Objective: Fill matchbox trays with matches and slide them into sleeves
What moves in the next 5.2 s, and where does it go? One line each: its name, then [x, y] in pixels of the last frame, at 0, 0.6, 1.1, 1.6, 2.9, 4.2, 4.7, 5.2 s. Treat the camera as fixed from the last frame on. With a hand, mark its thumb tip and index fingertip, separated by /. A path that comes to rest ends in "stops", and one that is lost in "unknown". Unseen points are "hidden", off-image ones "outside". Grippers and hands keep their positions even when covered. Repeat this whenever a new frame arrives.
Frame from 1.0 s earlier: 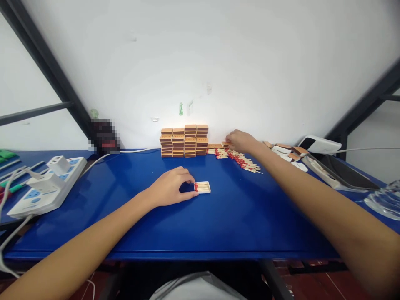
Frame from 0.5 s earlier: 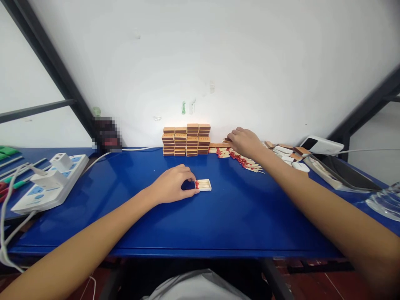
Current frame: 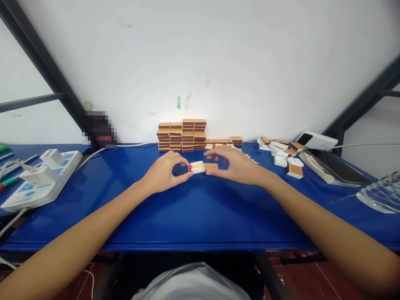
white matchbox tray filled with matches: [197, 167] [210, 169] [226, 166] [217, 172] [206, 156] hidden hidden hidden
orange-brown matchbox sleeve: [211, 167] [210, 166] [210, 166] [200, 173] [198, 158] hidden hidden hidden
left hand: [192, 174]/[188, 169] [205, 175]/[201, 165] [210, 172]/[204, 166] [198, 180]/[196, 170] [194, 166]/[193, 161] [191, 138]/[193, 131] [190, 135]/[191, 130] [185, 149]/[201, 130]
right hand: [207, 173]/[204, 159] [216, 177]/[212, 169] [231, 172]/[228, 165] [225, 177]/[217, 169] [206, 159]/[202, 152] [209, 166]/[205, 166] stops

